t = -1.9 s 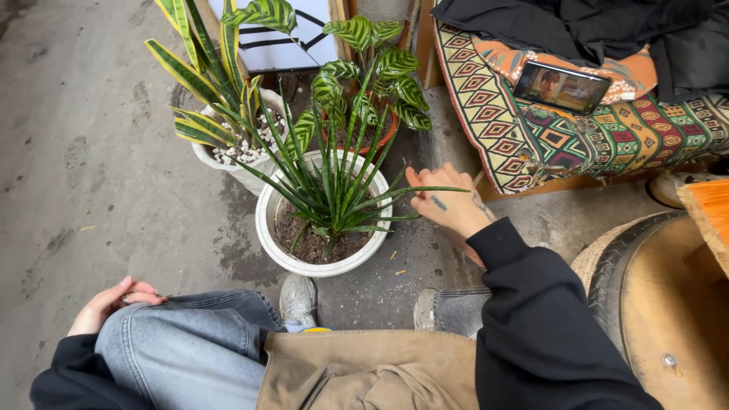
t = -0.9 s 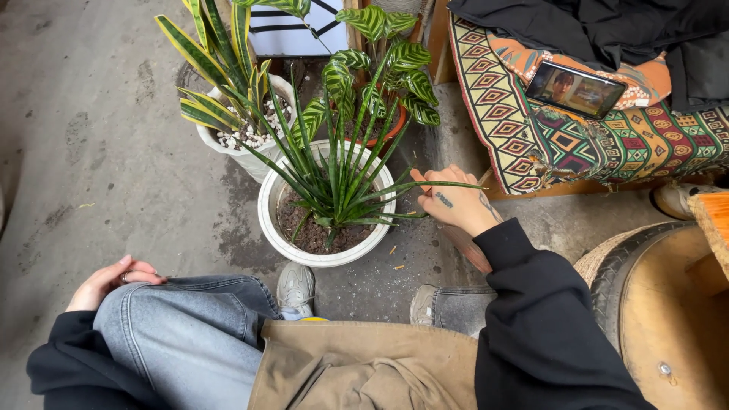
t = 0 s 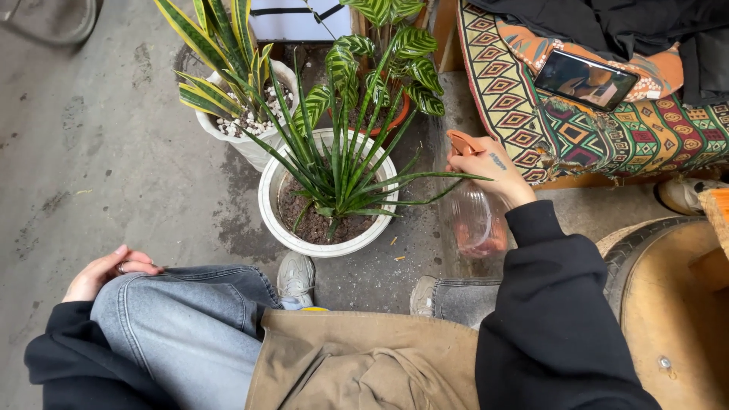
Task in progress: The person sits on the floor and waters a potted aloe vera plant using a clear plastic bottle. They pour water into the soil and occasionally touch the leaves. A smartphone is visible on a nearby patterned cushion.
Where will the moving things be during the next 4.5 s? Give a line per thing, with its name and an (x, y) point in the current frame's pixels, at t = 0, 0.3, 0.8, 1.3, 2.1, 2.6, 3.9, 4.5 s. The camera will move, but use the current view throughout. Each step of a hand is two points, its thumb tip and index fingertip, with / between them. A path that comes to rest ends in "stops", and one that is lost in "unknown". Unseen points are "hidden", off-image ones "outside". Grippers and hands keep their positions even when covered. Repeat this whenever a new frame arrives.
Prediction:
right hand: (454, 160)/(462, 168) (448, 161)/(454, 172) (439, 162)/(438, 168) (442, 164)/(442, 171) (454, 169)/(450, 174) (448, 166)/(453, 170) (444, 178)/(451, 166) (447, 179)/(452, 163)

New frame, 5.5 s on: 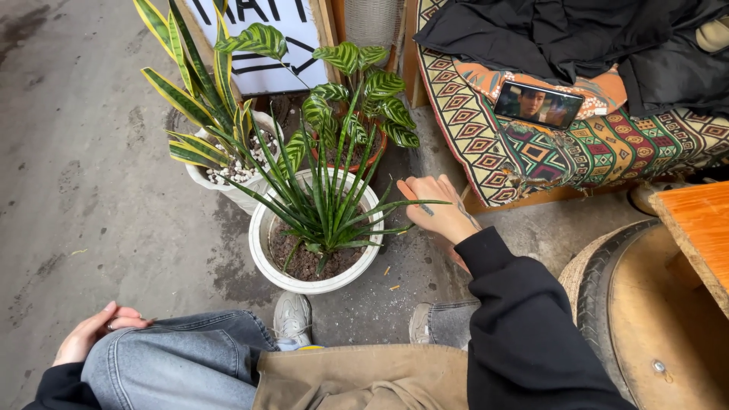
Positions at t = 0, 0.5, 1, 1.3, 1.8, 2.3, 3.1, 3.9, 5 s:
right hand: (420, 205)/(424, 196) (430, 193)/(430, 185) (426, 191)/(430, 189) (419, 192)/(425, 199) (413, 200)/(416, 203) (416, 200)/(419, 205) (421, 193)/(418, 201) (427, 193)/(423, 200) (434, 193)/(436, 191)

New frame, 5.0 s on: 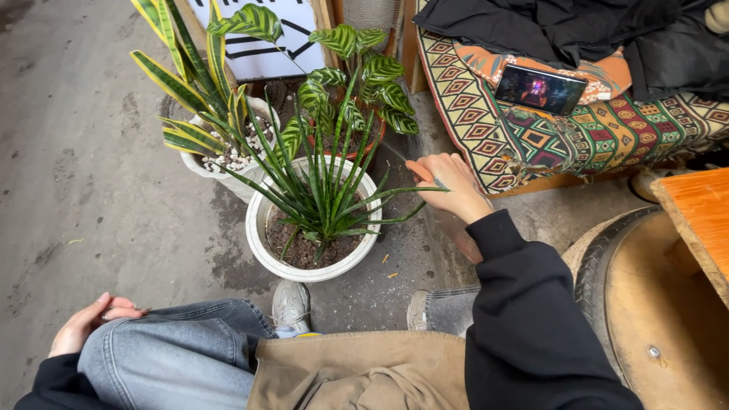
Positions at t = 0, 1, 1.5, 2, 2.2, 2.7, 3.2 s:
left hand: (107, 294)/(135, 306) (109, 294)/(135, 306) (107, 294)/(135, 307) (107, 293)/(133, 305) (107, 292)/(133, 304) (117, 288)/(141, 303) (134, 277)/(156, 290)
right hand: (433, 180)/(435, 179) (422, 182)/(428, 177) (424, 179)/(428, 172) (422, 180)/(424, 185) (419, 181)/(419, 186) (423, 175)/(418, 171) (423, 172)/(420, 164)

